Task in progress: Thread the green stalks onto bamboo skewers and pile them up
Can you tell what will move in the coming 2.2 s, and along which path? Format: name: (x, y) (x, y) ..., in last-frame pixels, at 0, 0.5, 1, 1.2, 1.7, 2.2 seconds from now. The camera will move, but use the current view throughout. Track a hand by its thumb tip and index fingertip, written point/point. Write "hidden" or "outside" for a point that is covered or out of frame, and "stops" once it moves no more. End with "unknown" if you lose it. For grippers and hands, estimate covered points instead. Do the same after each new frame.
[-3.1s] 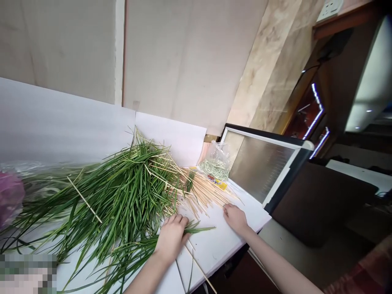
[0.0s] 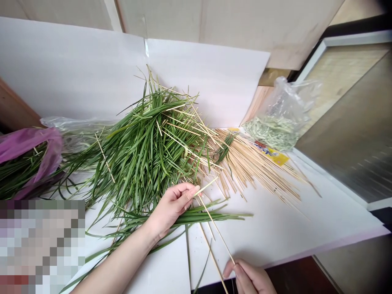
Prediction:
bamboo skewer: hidden hidden (226, 243) (235, 249) (278, 269) (253, 241)
long green stalk: (184, 203) (187, 203) (212, 233) (221, 240) (229, 241) (226, 252)
long green stalk: hidden hidden hidden hidden (214, 217) (206, 204)
left hand: (199, 187)/(197, 199) (203, 191)/(197, 201) (224, 225)/(214, 233) (235, 235)/(229, 244) (231, 220)/(230, 217) (230, 198)/(224, 195)

